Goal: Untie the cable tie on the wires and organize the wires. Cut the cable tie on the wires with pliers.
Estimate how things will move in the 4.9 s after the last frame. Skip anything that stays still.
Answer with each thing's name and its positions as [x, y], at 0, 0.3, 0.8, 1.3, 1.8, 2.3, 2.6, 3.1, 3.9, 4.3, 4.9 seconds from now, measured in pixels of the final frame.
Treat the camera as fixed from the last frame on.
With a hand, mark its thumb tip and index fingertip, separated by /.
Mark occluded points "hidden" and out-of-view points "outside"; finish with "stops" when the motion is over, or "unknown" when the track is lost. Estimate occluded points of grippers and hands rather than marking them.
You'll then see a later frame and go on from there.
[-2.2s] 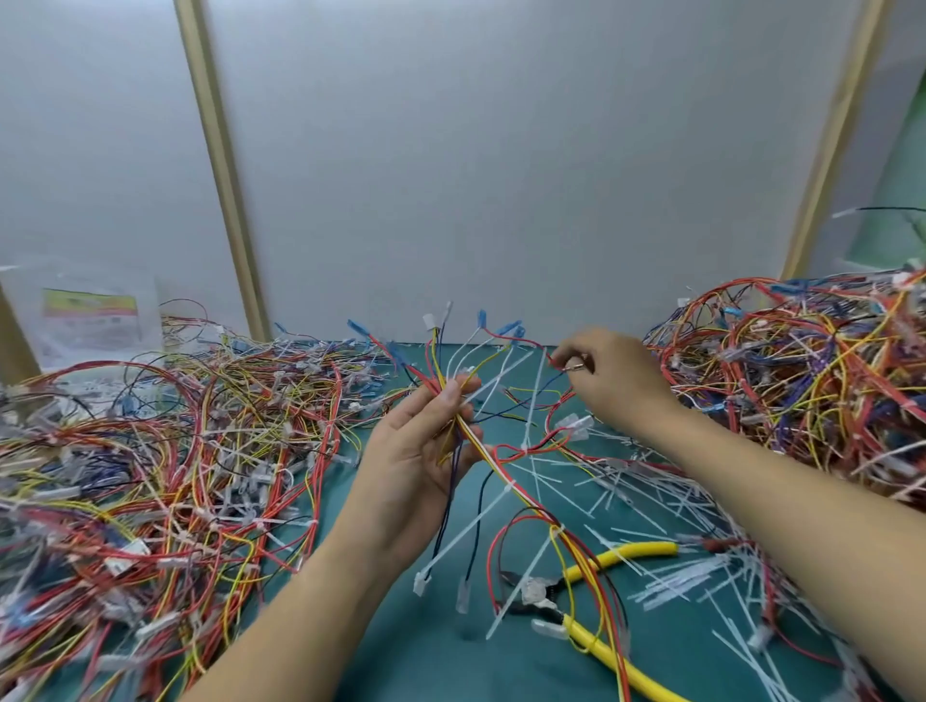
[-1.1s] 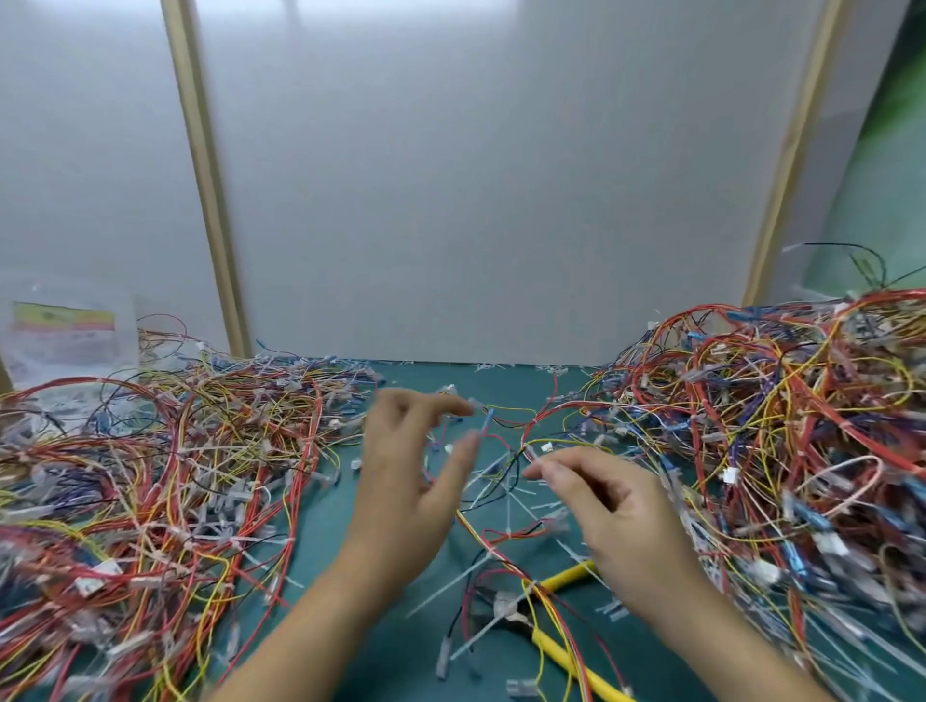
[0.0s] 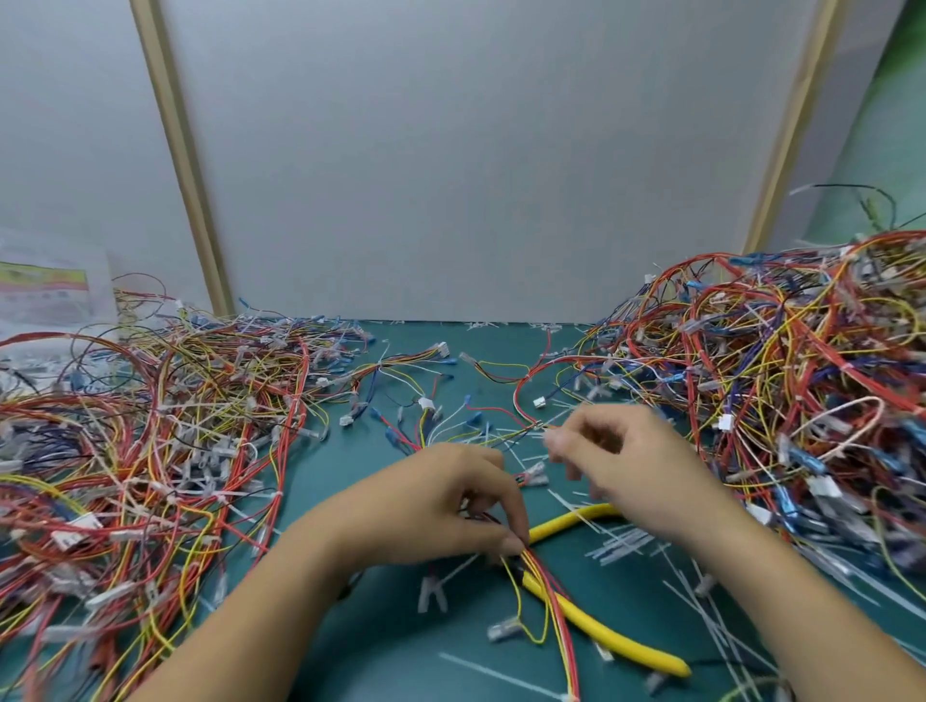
red and yellow wire harness with white cable ties: [521, 551] [530, 482] [537, 434] [529, 441] [540, 421] [473, 342] [472, 340] [471, 356] [486, 402] [501, 419] [502, 425]
yellow-handled cutting pliers: [557, 575] [557, 575] [557, 575] [557, 575] [557, 575] [557, 575] [508, 524] [528, 470] [588, 432] [601, 456] [598, 464]
left hand: [527, 541]/[531, 529] [493, 430]/[493, 428] [540, 457]/[511, 473] [496, 405]/[504, 414] [515, 434]/[538, 452] [457, 384]/[466, 390] [450, 382]/[454, 383] [402, 372]/[420, 370] [489, 427]/[505, 383] [490, 461]/[512, 387] [481, 458]/[489, 425]
right hand: [543, 426]/[560, 463] [505, 504]/[523, 539] [546, 395]/[523, 422] [487, 488]/[480, 502] [529, 431]/[513, 433] [502, 573]/[505, 492] [505, 571]/[510, 490] [576, 479]/[516, 481] [603, 418]/[578, 457] [600, 442]/[608, 493] [596, 449]/[607, 493]

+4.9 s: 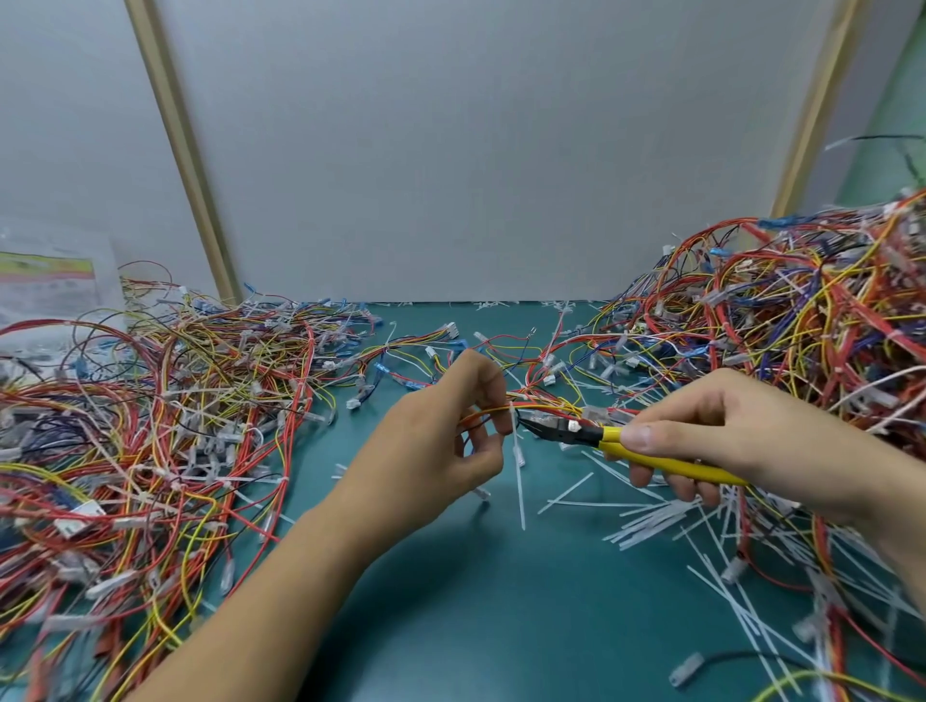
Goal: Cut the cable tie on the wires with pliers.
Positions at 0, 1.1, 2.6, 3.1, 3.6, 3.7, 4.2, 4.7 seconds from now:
red and yellow wire harness with white cable ties: [514, 405] [515, 409] [542, 418] [561, 446] [540, 427] [539, 426] [542, 421] [544, 420]
yellow-handled cutting pliers: [619, 444] [617, 444] [601, 399] [621, 362] [636, 406] [632, 418] [613, 436] [613, 438]
left hand: [492, 440]/[499, 406] [496, 444]/[506, 407] [519, 408]/[517, 423] [552, 456]/[571, 486] [505, 430]/[490, 448] [505, 432]/[487, 444] [512, 436]/[492, 447] [513, 440]/[493, 453]
right hand: [616, 428]/[628, 475] [616, 435]/[624, 477] [583, 447]/[572, 424] [568, 427]/[579, 391] [624, 417]/[617, 401] [626, 433]/[611, 410] [605, 453]/[591, 420] [610, 454]/[591, 421]

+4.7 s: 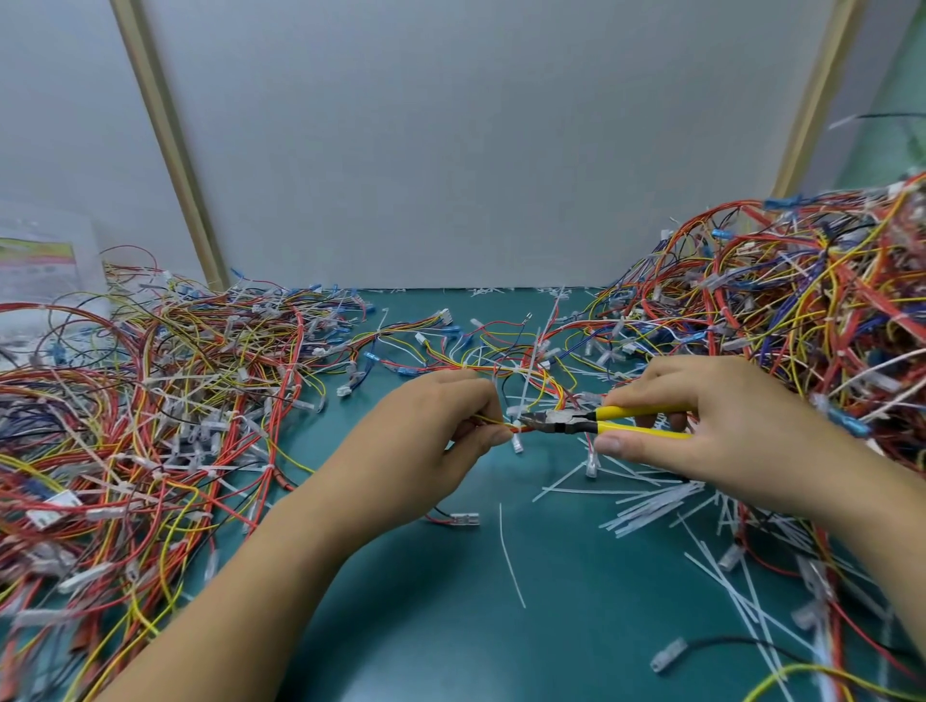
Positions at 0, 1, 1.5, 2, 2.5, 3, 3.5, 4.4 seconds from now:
red and yellow wire harness with white cable ties: [538, 405] [534, 407] [540, 411] [540, 413] [542, 424] [572, 415] [578, 449] [524, 457]
yellow-handled cutting pliers: [611, 421] [607, 426] [607, 430] [607, 431] [626, 379] [625, 378] [622, 359] [588, 370]
left hand: [507, 426]/[486, 440] [503, 426]/[482, 439] [507, 432]/[484, 444] [509, 435]/[481, 448] [511, 431]/[485, 448] [556, 443]/[532, 465] [489, 359]/[472, 388] [513, 393]/[532, 398]
right hand: [606, 439]/[587, 407] [596, 437]/[597, 429] [592, 439]/[596, 430] [592, 439]/[594, 430] [608, 378]/[618, 394] [587, 386]/[578, 393] [574, 404]/[580, 373] [544, 416]/[544, 392]

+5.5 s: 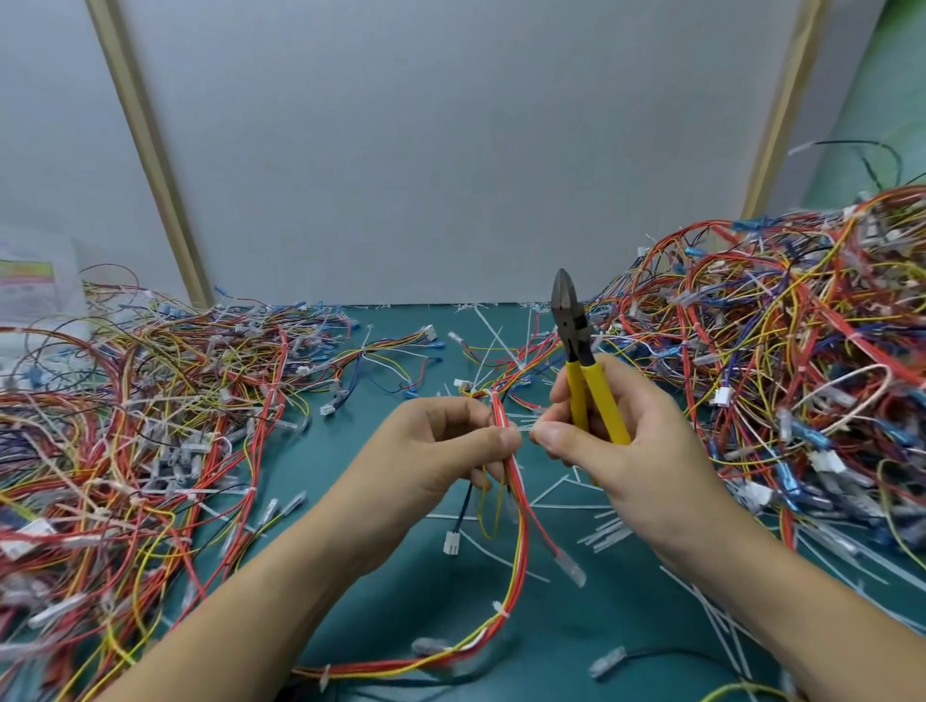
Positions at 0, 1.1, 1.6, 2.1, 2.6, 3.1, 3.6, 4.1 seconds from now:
red and yellow wire harness with white cable ties: [515, 485] [487, 441] stops
yellow-handled cutting pliers: [586, 376] [545, 449] [546, 449] [542, 452] [544, 451] [542, 454] [540, 455] [568, 421]
left hand: [516, 440]/[512, 456] [466, 389]/[469, 339] [470, 386]/[473, 338] [467, 386]/[471, 340] [471, 386]/[473, 340] [472, 389]/[476, 342] [473, 393]/[477, 344] [479, 397]/[485, 358]
right hand: [534, 427]/[549, 407] [532, 420]/[535, 478] [533, 419]/[534, 479] [529, 422]/[529, 480] [529, 421]/[530, 481] [531, 422]/[529, 483] [530, 424]/[526, 488] [556, 399]/[548, 451]

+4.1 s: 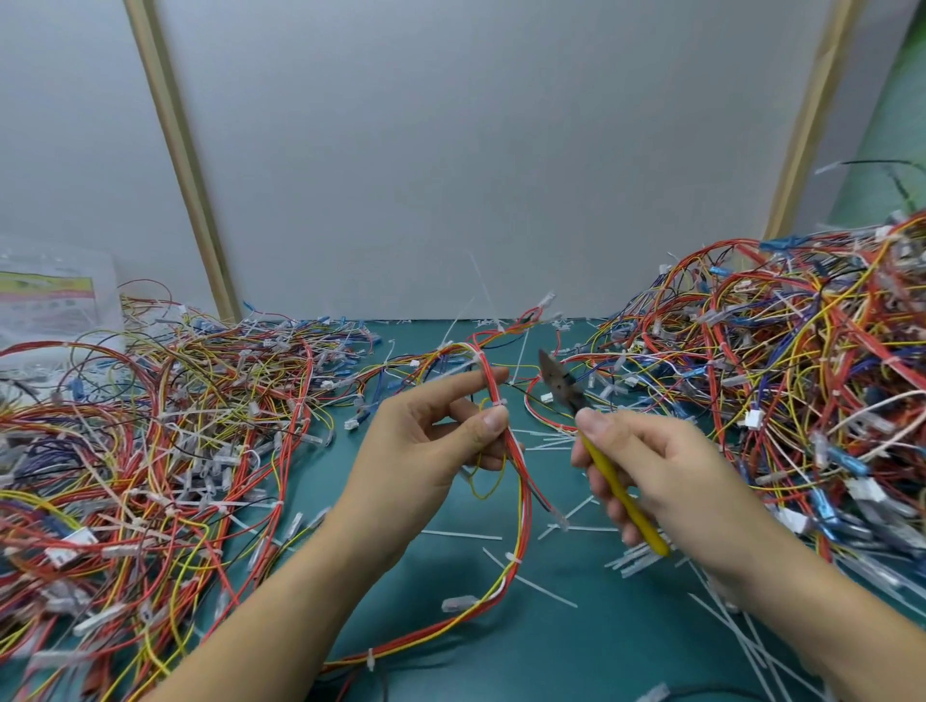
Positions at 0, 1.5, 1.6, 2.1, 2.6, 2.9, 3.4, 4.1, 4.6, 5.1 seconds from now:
red and yellow wire harness with white cable ties: [518, 466] [578, 484] [578, 482] [551, 487] [519, 474] [510, 478] [509, 478] [507, 479] [503, 472] [468, 473]
yellow-handled cutting pliers: [596, 443] [608, 424] [610, 421] [572, 440] [559, 447] [595, 418] [593, 431] [586, 495] [614, 446] [579, 449]
left hand: [506, 417]/[512, 378] [550, 459]/[567, 440] [553, 453]/[552, 456] [549, 447]/[544, 451] [513, 441]/[515, 446] [486, 414]/[488, 416] [511, 416]/[514, 409] [503, 413]/[499, 415] [489, 409]/[513, 391] [457, 403]/[452, 408]
right hand: [585, 422]/[575, 472] [565, 439]/[549, 433] [572, 441]/[553, 430] [540, 462]/[533, 452] [531, 465]/[516, 450] [554, 435]/[550, 431] [593, 408]/[562, 450] [563, 432]/[528, 527] [604, 389]/[550, 461] [557, 455]/[565, 461]

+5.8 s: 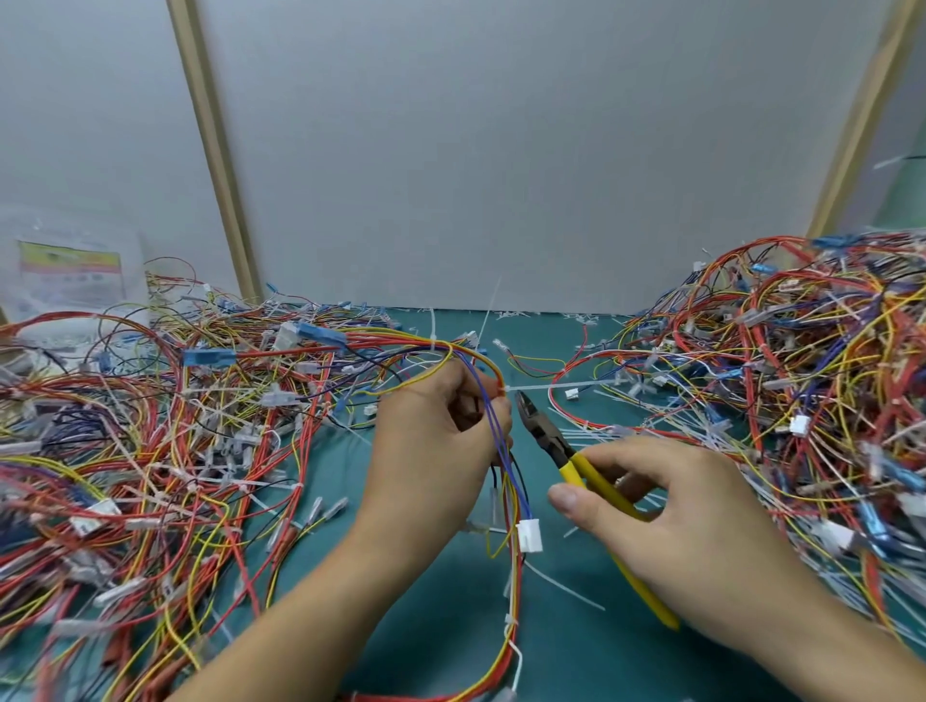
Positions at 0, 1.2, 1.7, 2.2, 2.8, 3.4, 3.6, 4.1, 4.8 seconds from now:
red and yellow wire harness with white cable ties: [506, 478] [506, 474] [568, 475] [606, 494] [597, 514] [589, 515] [556, 488] [533, 479] [548, 491]
yellow-handled cutting pliers: [586, 485] [602, 475] [667, 463] [684, 459] [654, 459] [658, 453] [670, 446] [642, 480] [621, 436]
right hand: [557, 488]/[573, 490] [565, 455]/[583, 482] [632, 410]/[598, 421] [640, 416]/[653, 414] [586, 442]/[608, 418] [593, 424]/[606, 413] [635, 407]/[612, 402] [610, 522]/[620, 486] [609, 457]/[605, 432]

